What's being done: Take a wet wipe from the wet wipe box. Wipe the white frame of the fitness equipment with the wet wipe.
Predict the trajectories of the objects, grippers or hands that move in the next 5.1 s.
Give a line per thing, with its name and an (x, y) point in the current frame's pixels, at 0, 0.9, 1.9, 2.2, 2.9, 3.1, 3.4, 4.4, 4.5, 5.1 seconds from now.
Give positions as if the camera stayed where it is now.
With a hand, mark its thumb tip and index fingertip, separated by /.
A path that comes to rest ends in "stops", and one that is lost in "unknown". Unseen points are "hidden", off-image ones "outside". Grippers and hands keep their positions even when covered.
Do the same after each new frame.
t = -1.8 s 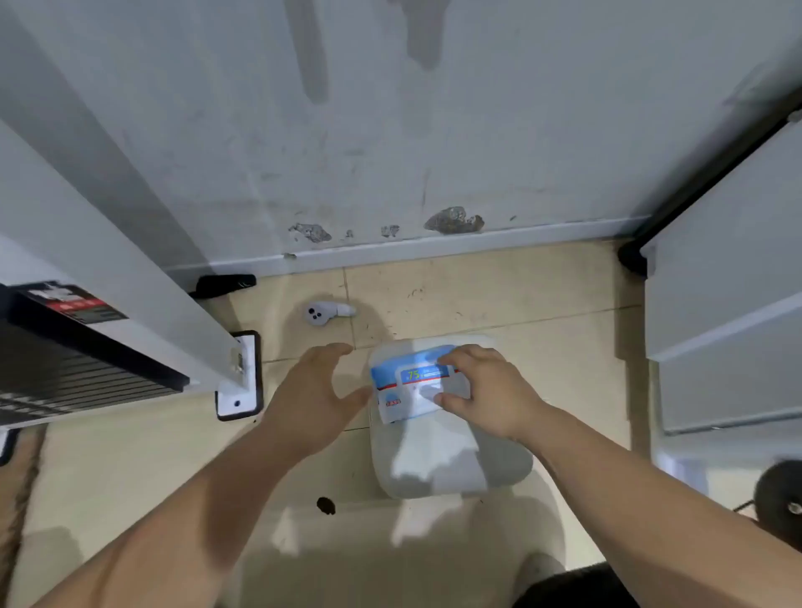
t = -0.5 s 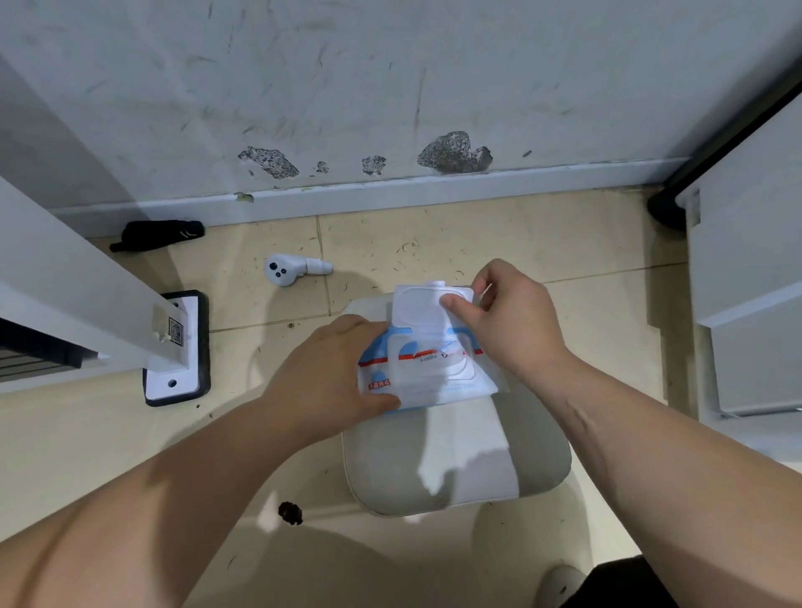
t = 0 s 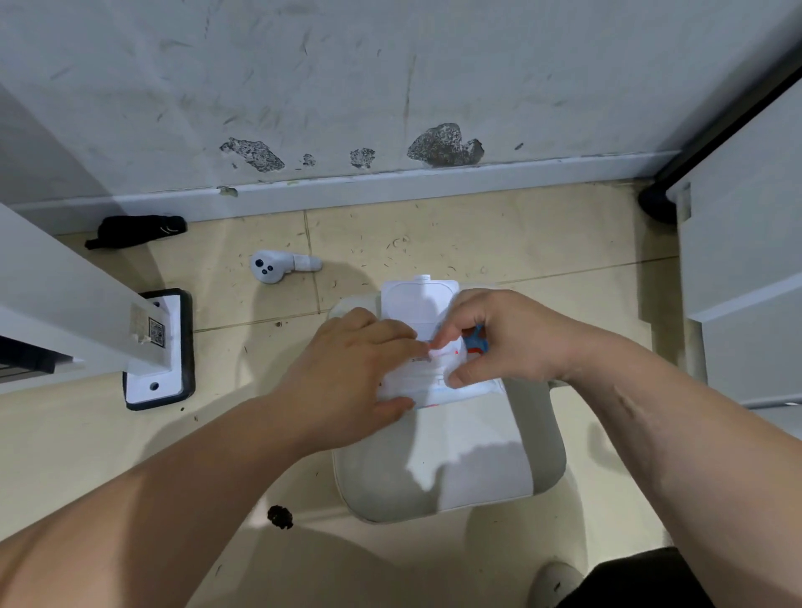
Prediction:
blue and white wet wipe pack: (432, 364) (441, 358) (453, 351) (444, 354) (466, 344) (490, 317) (490, 317) hidden hidden hidden
white wet wipe: (444, 355) (477, 275) (519, 368) (520, 364) (532, 324) (472, 272) hidden hidden hidden hidden
left hand: (410, 402)/(423, 350) (404, 387)/(404, 358) (417, 367)/(422, 350) (417, 315)/(407, 256) (446, 397)/(452, 369) (444, 310)/(420, 259) unknown
right hand: (449, 384)/(433, 356) (518, 241)/(522, 245) (490, 330)/(462, 311) (503, 320)/(486, 306) (506, 289)/(497, 279) (509, 266)/(497, 223) unknown

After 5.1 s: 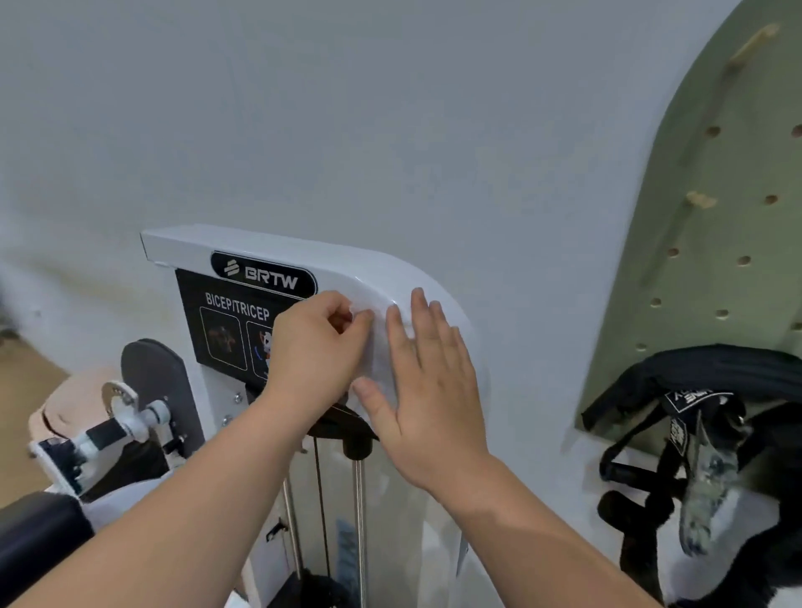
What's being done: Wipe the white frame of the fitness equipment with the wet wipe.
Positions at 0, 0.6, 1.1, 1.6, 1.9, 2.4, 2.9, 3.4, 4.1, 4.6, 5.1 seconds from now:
white wet wipe: (381, 345) (369, 315) (336, 282) (416, 289) (351, 286) (348, 276) (303, 264) (179, 233) (161, 226) (187, 264) (183, 328)
left hand: (364, 308)/(358, 330) (371, 258)/(365, 266) (307, 263)/(329, 262) (289, 256)/(327, 258) (284, 251)/(323, 256) (289, 292)/(293, 259) (223, 277)/(215, 244) (152, 277)/(172, 258) (159, 294)/(167, 257) (179, 346)/(169, 299) (183, 387)/(189, 347)
right hand: (367, 375)/(394, 305) (336, 348)/(399, 263) (285, 311)/(364, 249) (375, 281)/(417, 270) (310, 349)/(355, 268) (323, 300)/(347, 251) (271, 315)/(294, 240) (139, 270)/(184, 227) (102, 257)/(177, 228) (183, 324)/(189, 255) (199, 388)/(171, 329)

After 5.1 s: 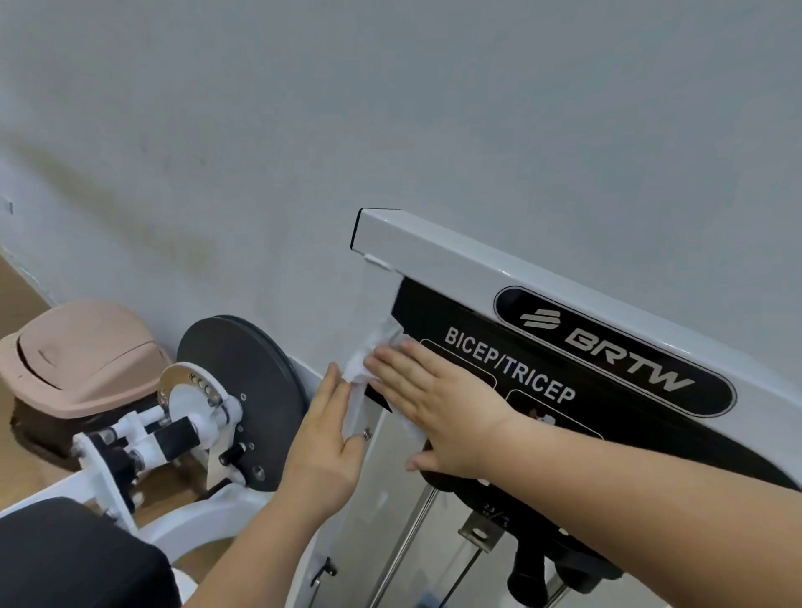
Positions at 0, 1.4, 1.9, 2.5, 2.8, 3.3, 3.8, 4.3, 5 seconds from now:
white wet wipe: (381, 357) (518, 314) (585, 375) (606, 487) (752, 410) outside outside outside outside
left hand: (356, 435)/(355, 372) (411, 432)/(418, 358) (419, 432)/(418, 366) (514, 468)/(529, 381) (562, 492)/(566, 402) (725, 605)/(732, 488) outside outside outside
right hand: (392, 448)/(370, 357) (498, 422)/(501, 319) (570, 488)/(585, 374) (629, 594)/(623, 471) (740, 515)/(778, 387) outside outside outside outside

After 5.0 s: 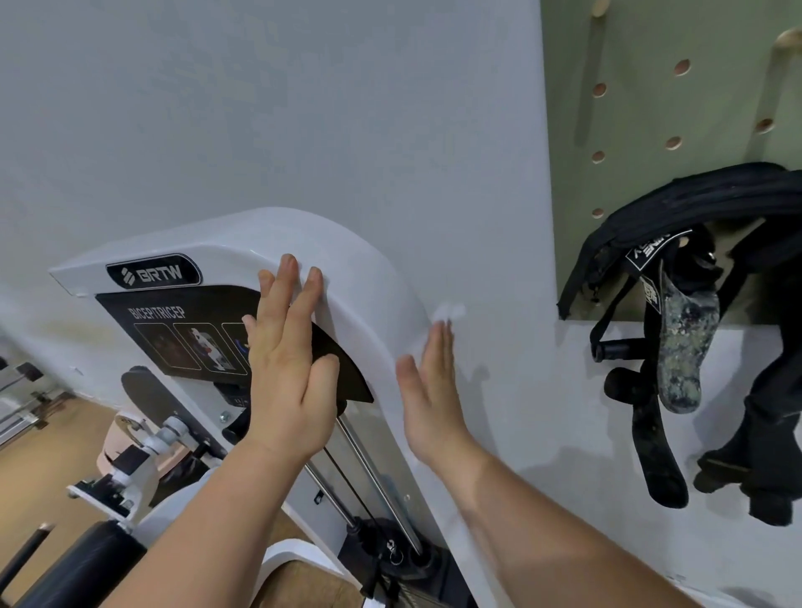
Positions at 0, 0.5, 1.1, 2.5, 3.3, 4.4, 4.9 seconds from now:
white wet wipe: (444, 322) (457, 367) (398, 337) (407, 345) (457, 388) (448, 418) (408, 397)
left hand: (322, 363)/(314, 272) (325, 358)/(317, 274) (318, 353)/(313, 273) (340, 363)/(312, 278) (369, 478)/(388, 396) (406, 539)/(420, 453) (438, 552)/(412, 482)
right hand: (398, 355)/(442, 318) (416, 395)/(454, 363) (345, 425)/(397, 331) (361, 419)/(405, 341) (433, 413)/(449, 380) (430, 450)/(447, 397) (400, 485)/(400, 399)

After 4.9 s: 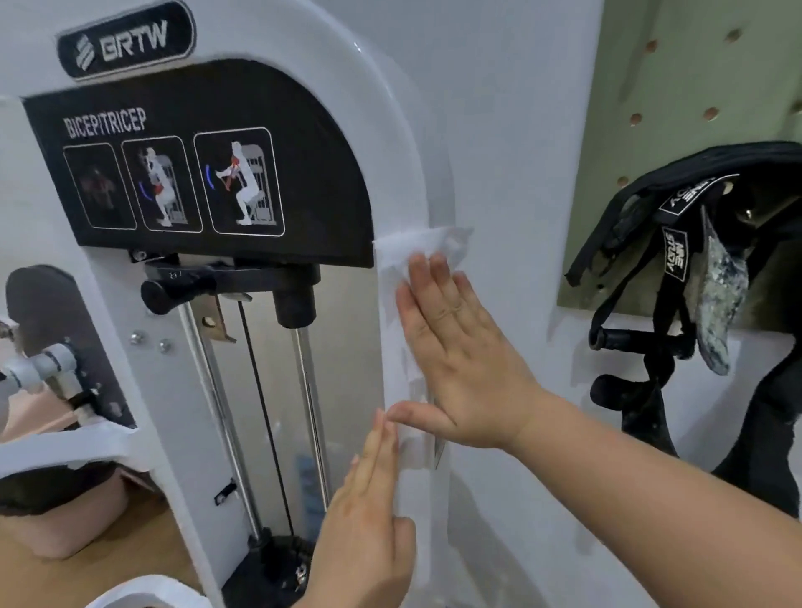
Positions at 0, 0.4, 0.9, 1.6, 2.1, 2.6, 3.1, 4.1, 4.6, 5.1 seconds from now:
white wet wipe: (420, 270) (397, 334) (400, 385) (398, 326) (450, 426) (451, 513) (448, 554) (458, 580) (459, 597) outside
left hand: (397, 523)/(387, 411) (413, 528)/(388, 441) (430, 511)/(385, 444) (425, 516)/(392, 441) (369, 498)/(397, 426) (384, 515)/(399, 435) (397, 567)/(434, 500) outside/(408, 549) outside/(410, 557) outside
right hand: (381, 389)/(406, 275) (402, 438)/(377, 342) (413, 466)/(377, 391) (395, 412)/(376, 314) (422, 474)/(449, 370) (430, 556)/(450, 473) (422, 605)/(442, 515) outside/(442, 558) outside/(446, 573) outside/(448, 597)

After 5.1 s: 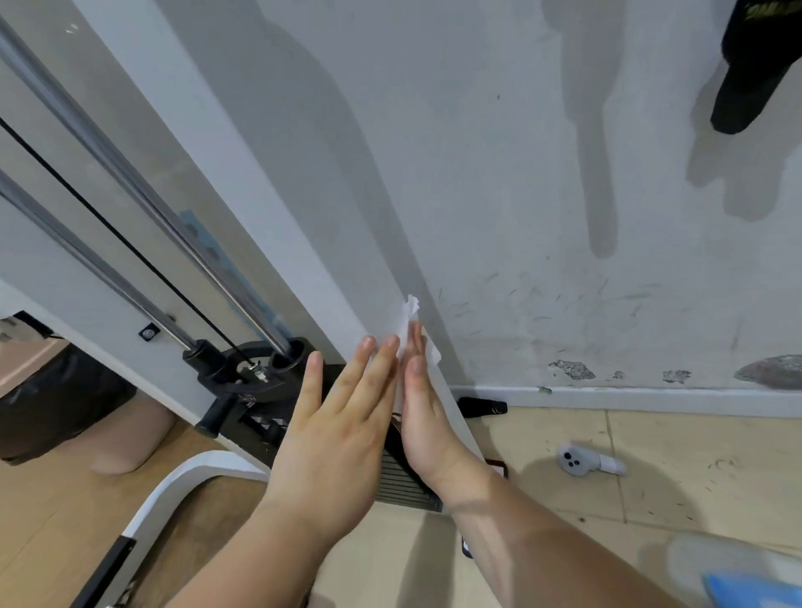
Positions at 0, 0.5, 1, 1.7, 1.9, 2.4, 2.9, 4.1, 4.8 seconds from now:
white wet wipe: (415, 332) (434, 365) (461, 402) (496, 471) (498, 474) (469, 408) (387, 295) outside (205, 160)
left hand: (361, 428)/(390, 358) (373, 467)/(402, 400) (420, 479)/(438, 425) (439, 491)/(452, 435) (441, 497)/(456, 438) (425, 487)/(439, 423) (357, 427)/(332, 330) (363, 398)/(323, 293) (370, 401)/(310, 304)
right hand: (404, 350)/(410, 317) (417, 400)/(429, 360) (447, 438)/(455, 402) (490, 459)/(488, 461) (477, 464)/(479, 461) (448, 424)/(460, 400) (361, 343)/(391, 287) (148, 146)/outside (304, 239)/(210, 167)

